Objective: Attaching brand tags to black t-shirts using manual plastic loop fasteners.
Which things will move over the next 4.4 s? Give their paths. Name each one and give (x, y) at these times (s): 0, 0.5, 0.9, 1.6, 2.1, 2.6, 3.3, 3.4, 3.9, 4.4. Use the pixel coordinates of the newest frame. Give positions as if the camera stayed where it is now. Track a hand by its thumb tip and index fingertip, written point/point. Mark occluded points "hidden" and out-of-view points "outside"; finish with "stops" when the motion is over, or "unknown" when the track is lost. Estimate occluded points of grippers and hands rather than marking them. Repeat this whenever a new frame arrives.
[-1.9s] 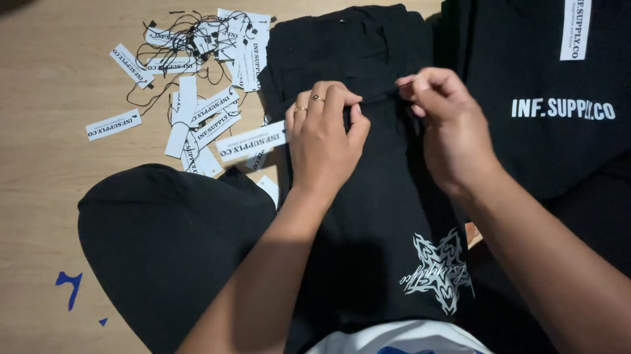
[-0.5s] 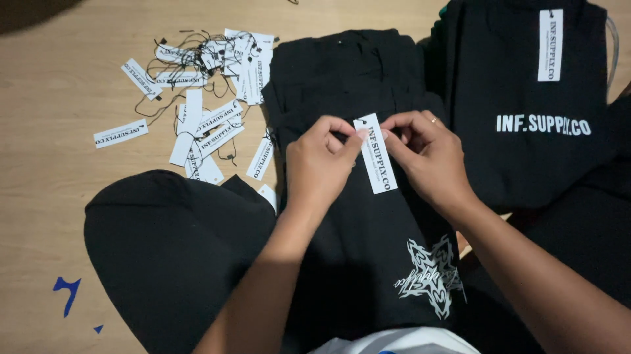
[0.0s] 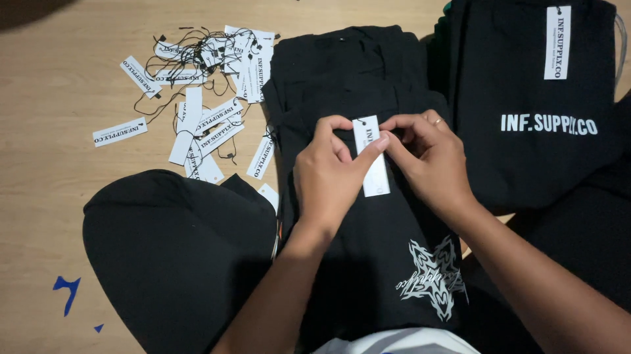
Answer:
white brand hang tag: (372, 156) (368, 160) (364, 160) (364, 157) (365, 160) (357, 161) (358, 159) (366, 160) (367, 152) (366, 153)
left hand: (382, 144)/(347, 132) (378, 149)/(375, 135) (377, 152)/(376, 151) (381, 151)/(378, 145) (391, 156)/(378, 155) (383, 144)/(371, 151) (378, 138)/(370, 145) (373, 136)/(373, 135) (356, 139)/(358, 108) (356, 143)/(357, 119)
right hand: (384, 138)/(386, 127) (397, 145)/(395, 130) (415, 136)/(405, 118) (388, 139)/(383, 138) (391, 175)/(403, 164) (395, 133)/(395, 129) (389, 177)/(395, 154) (387, 173)/(397, 155) (384, 172)/(392, 144) (378, 167)/(377, 153)

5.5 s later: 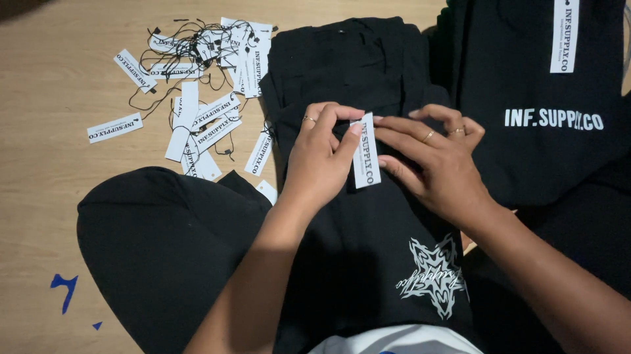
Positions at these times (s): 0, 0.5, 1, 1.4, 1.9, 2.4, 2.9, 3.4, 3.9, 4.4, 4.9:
right hand: (376, 166)/(372, 132) (382, 163)/(379, 150) (380, 151)/(382, 156) (382, 158)/(390, 154) (378, 154)/(391, 156) (380, 141)/(380, 112) (387, 133)/(399, 90) (389, 152)/(380, 107) (392, 148)/(372, 132) (386, 152)/(371, 131) (380, 152)/(368, 139)

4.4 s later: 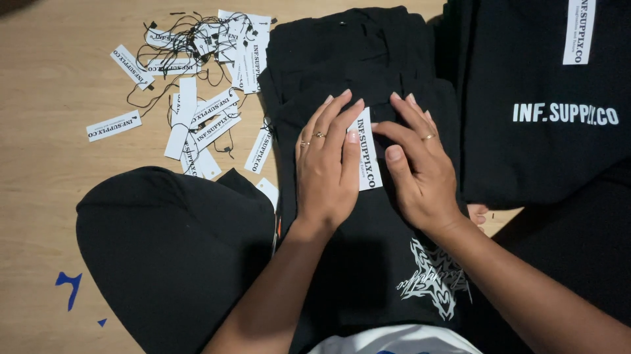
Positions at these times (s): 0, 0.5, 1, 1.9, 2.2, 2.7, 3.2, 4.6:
right hand: (388, 146)/(373, 125) (382, 147)/(370, 133) (388, 137)/(395, 96) (390, 136)/(392, 97) (390, 136)/(391, 96) (387, 136)/(392, 96) (377, 141)/(393, 95) (381, 147)/(366, 130)

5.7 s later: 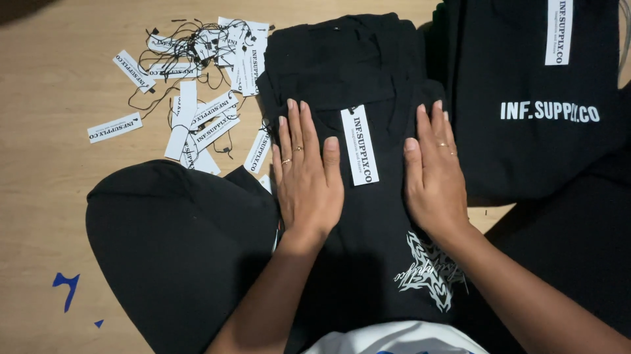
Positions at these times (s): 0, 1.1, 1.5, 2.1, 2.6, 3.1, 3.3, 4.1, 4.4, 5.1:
left hand: (332, 140)/(303, 105) (336, 111)/(336, 83) (338, 109)/(328, 76) (298, 122)/(278, 92) (285, 127)/(255, 108) (276, 128)/(261, 124) (276, 131)/(263, 123) (285, 112)/(249, 91) (326, 86)/(277, 66) (346, 121)/(304, 82)
right hand: (410, 145)/(419, 106) (382, 110)/(373, 82) (394, 107)/(384, 77) (419, 115)/(434, 81) (426, 126)/(442, 109) (433, 124)/(438, 133) (439, 127)/(448, 127) (442, 104)/(450, 104) (400, 91)/(448, 66) (390, 116)/(434, 72)

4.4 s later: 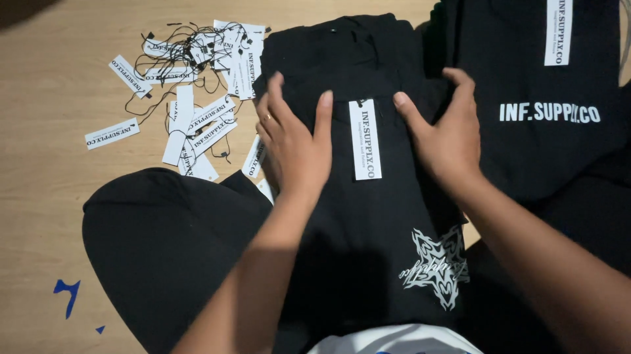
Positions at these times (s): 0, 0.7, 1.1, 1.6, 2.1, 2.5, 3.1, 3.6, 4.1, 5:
white brand hang tag: (365, 140) (365, 140) (365, 140) (365, 140) (365, 140) (366, 150) (386, 148) (542, 48) (553, 37) (554, 25)
black t-shirt with white star print: (371, 201) (370, 205) (370, 205) (370, 205) (373, 203) (369, 209) (380, 214) (511, 117) (534, 108) (544, 98)
left hand: (326, 94)/(277, 73) (346, 128)/(304, 89) (338, 125)/(304, 89) (317, 120)/(305, 89) (306, 132)/(285, 98) (309, 160)/(272, 157) (303, 168)/(284, 149) (424, 79)/(405, 53) (452, 84)/(433, 53) (347, 149)/(333, 110)
right hand: (400, 97)/(449, 72) (391, 122)/(434, 78) (422, 105)/(429, 81) (422, 108)/(424, 82) (434, 124)/(475, 91) (423, 159)/(440, 177) (462, 167)/(463, 163) (604, 83)/(609, 91) (625, 68)/outside (382, 157)/(394, 108)

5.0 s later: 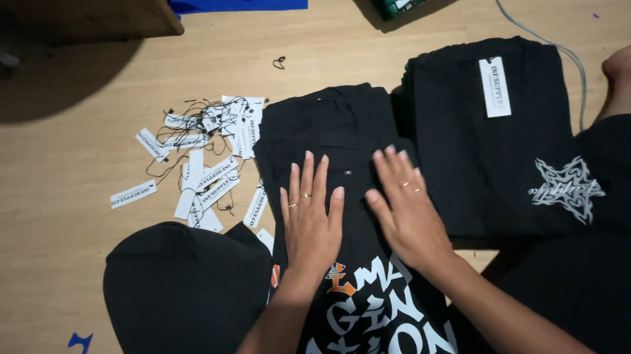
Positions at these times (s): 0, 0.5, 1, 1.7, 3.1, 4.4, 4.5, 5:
white brand hang tag: (255, 207) (255, 207) (255, 207) (255, 207) (269, 190) (271, 194) (272, 195) (258, 192)
left hand: (339, 190)/(325, 158) (338, 188)/(324, 157) (338, 190)/(323, 156) (334, 211)/(314, 178) (264, 191)/(257, 185) (254, 177)/(253, 177) (254, 178)/(252, 176) (294, 184)/(295, 177)
right hand: (370, 195)/(376, 152) (370, 185)/(389, 150) (344, 203)/(376, 156) (343, 223)/(347, 177) (340, 222)/(336, 180) stops

